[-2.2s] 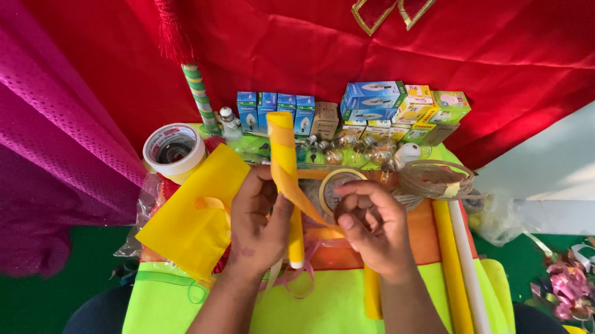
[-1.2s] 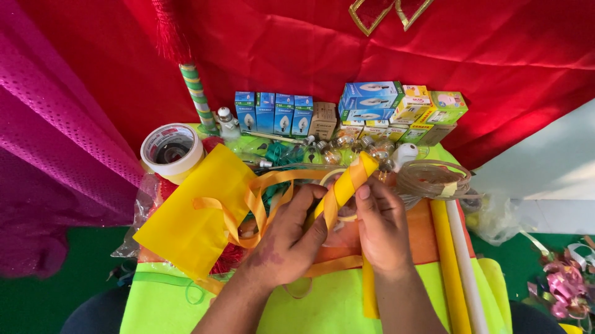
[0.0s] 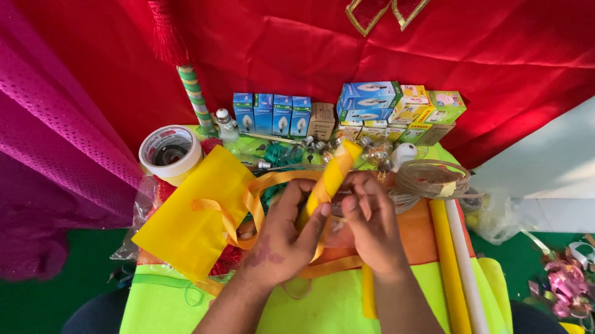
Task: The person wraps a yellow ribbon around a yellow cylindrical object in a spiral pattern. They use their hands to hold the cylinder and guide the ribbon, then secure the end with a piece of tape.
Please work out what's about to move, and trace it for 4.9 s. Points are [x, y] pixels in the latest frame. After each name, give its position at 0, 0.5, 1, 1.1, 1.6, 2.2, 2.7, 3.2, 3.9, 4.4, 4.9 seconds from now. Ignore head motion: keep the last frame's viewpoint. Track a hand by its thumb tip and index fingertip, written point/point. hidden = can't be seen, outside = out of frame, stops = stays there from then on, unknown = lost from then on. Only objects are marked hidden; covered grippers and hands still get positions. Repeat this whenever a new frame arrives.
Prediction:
yellow paper-covered tube: [322, 193] [304, 196] [300, 198] [300, 198] [296, 200] [303, 202] [314, 215] [341, 180] [331, 181] [345, 181] [332, 171]
orange-yellow satin ribbon strip: [323, 199] [319, 203] [318, 203] [318, 203] [313, 206] [314, 202] [320, 206] [343, 175] [333, 184] [343, 185] [334, 185]
left hand: [327, 207]/[323, 196] [299, 188]/[313, 196] [299, 186]/[306, 193] [299, 186]/[306, 193] [291, 181]/[303, 198] [295, 181]/[306, 193] [306, 193]/[328, 206] [331, 207]/[327, 193] [314, 199]/[326, 202] [317, 197]/[336, 218] [312, 194]/[326, 207]
right hand: [348, 203]/[342, 189] [326, 211]/[330, 211] [328, 209]/[333, 214] [330, 209]/[336, 215] [324, 214]/[328, 216] [323, 209]/[328, 217] [325, 220]/[322, 216] [349, 186]/[343, 180] [339, 196]/[336, 194] [348, 192]/[340, 188] [340, 195]/[334, 195]

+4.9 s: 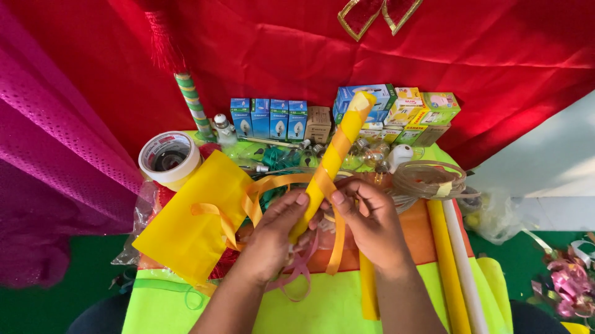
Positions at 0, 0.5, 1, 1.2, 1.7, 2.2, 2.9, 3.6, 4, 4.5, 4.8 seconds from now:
yellow paper-covered tube: [326, 173] [337, 182] [339, 160] [332, 156] [342, 168] [336, 164] [352, 164] [338, 157] [344, 163] [358, 163] [342, 152]
orange-yellow satin ribbon strip: [328, 187] [334, 187] [328, 182] [324, 181] [334, 180] [326, 192] [344, 171] [331, 173] [337, 172] [350, 172] [326, 181]
left hand: [307, 196]/[321, 209] [311, 198]/[333, 244] [312, 200]/[318, 203] [308, 195]/[318, 202] [306, 201]/[329, 221] [301, 199]/[324, 219] [312, 201]/[314, 219] [317, 201]/[323, 209] [316, 204]/[321, 211] [321, 205]/[325, 224] [313, 196]/[315, 206]
right hand: [334, 197]/[329, 197] [334, 208]/[323, 204] [334, 190]/[334, 191] [336, 194]/[337, 199] [331, 205]/[328, 196] [340, 210]/[343, 212] [333, 199]/[327, 185] [330, 197]/[329, 200] [329, 202]/[332, 196] [336, 196]/[327, 186] [333, 202]/[333, 205]

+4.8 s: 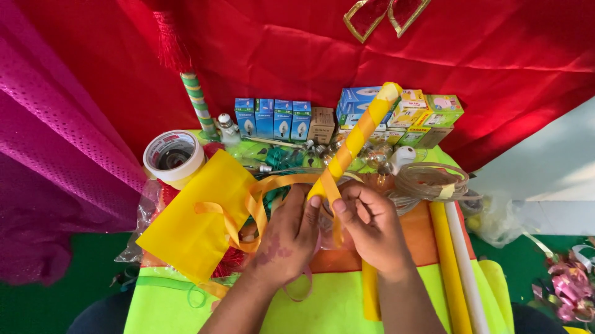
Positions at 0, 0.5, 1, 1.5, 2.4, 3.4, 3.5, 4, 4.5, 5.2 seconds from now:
yellow paper-covered tube: [347, 153] [347, 146] [355, 160] [368, 173] [367, 176] [372, 176] [373, 176] [367, 177] [366, 185] [367, 183]
orange-yellow satin ribbon strip: [331, 182] [335, 171] [345, 172] [358, 178] [357, 182] [356, 190] [355, 190] [361, 179] [366, 184] [366, 183]
left hand: [317, 197]/[319, 206] [316, 198]/[327, 211] [318, 196]/[316, 219] [330, 200]/[321, 218] [329, 202]/[316, 225] [324, 202]/[325, 232] [324, 202]/[322, 235] [333, 207]/[314, 213] [336, 211]/[311, 204] [336, 211]/[314, 206]
right hand: [337, 203]/[337, 206] [334, 201]/[331, 205] [331, 206]/[328, 187] [359, 187]/[356, 174] [358, 192]/[364, 165] [359, 200]/[361, 174] [362, 201]/[365, 174] [361, 190]/[359, 172] [369, 187]/[372, 172] [374, 183]/[366, 173]

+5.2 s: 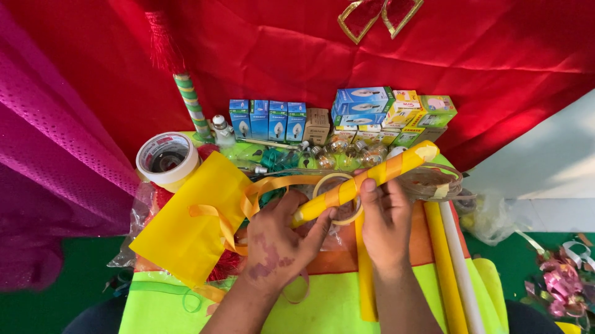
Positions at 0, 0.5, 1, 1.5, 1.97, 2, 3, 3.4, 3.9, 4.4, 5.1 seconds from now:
yellow paper-covered tube: [362, 184] [364, 179] [355, 171] [282, 182] [241, 178] [241, 179] [319, 225] [323, 212] [317, 216] [310, 214] [288, 208]
orange-yellow satin ribbon strip: [360, 184] [358, 182] [354, 170] [285, 183] [264, 177] [264, 179] [325, 204] [322, 203] [318, 191] [315, 201] [319, 201]
left hand: [331, 212]/[308, 207] [330, 209]/[323, 223] [317, 208]/[322, 197] [293, 191]/[300, 178] [246, 187]/[253, 170] [243, 187]/[251, 169] [331, 223]/[332, 210] [329, 216]/[321, 205] [322, 211]/[321, 199] [312, 209]/[310, 199] [284, 193]/[300, 193]
right hand: [368, 183]/[360, 173] [368, 189]/[366, 169] [348, 194]/[345, 180] [314, 214]/[319, 197] [320, 206]/[330, 189] [322, 204]/[331, 181] [336, 215]/[322, 195] [332, 208]/[327, 197] [332, 210]/[331, 188] [328, 209]/[325, 206] [326, 212]/[325, 211]

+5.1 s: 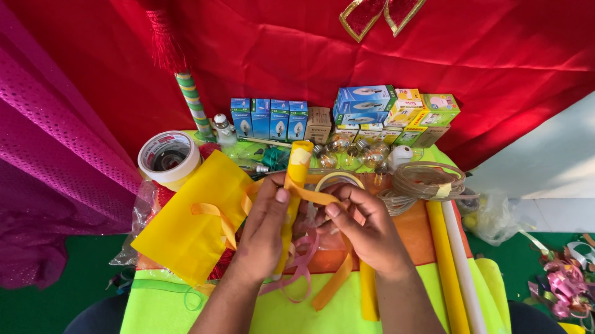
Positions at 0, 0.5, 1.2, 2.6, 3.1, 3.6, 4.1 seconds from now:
yellow paper-covered tube: [290, 206] [290, 210] [289, 210] [305, 232] [302, 206] [306, 213] [311, 230]
left hand: [286, 190]/[302, 191] [296, 192]/[302, 202] [296, 188]/[299, 204] [304, 195]/[322, 219] [307, 194]/[307, 216] [307, 194]/[318, 215] [308, 206]/[324, 239]
right hand: [328, 210]/[327, 209] [328, 210]/[332, 209] [331, 213]/[332, 208] [321, 217]/[313, 203] [326, 200]/[327, 202] [325, 205]/[326, 205] [325, 220]/[311, 204]

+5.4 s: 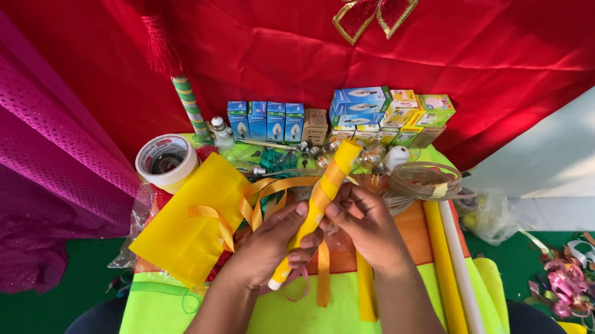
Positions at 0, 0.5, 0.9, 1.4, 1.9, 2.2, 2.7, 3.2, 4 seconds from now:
yellow paper-covered tube: [314, 213] [318, 206] [324, 204] [319, 202] [306, 203] [311, 207] [316, 222] [321, 195] [320, 194]
orange-yellow satin ribbon strip: [322, 199] [325, 195] [327, 201] [322, 200] [320, 202] [315, 204] [318, 218] [326, 190] [325, 188]
left hand: [308, 205]/[324, 227] [318, 207]/[319, 231] [324, 211]/[314, 230] [321, 206]/[315, 228] [308, 198]/[313, 218] [301, 197]/[314, 224] [309, 205]/[319, 247] [316, 206]/[323, 209] [309, 203]/[317, 222]
right hand: [327, 208]/[327, 208] [326, 209]/[323, 196] [346, 193]/[335, 184] [341, 196]/[331, 184] [323, 207]/[329, 208] [322, 213]/[327, 216] [319, 228]/[304, 208] [328, 200]/[329, 197] [325, 210]/[327, 217]

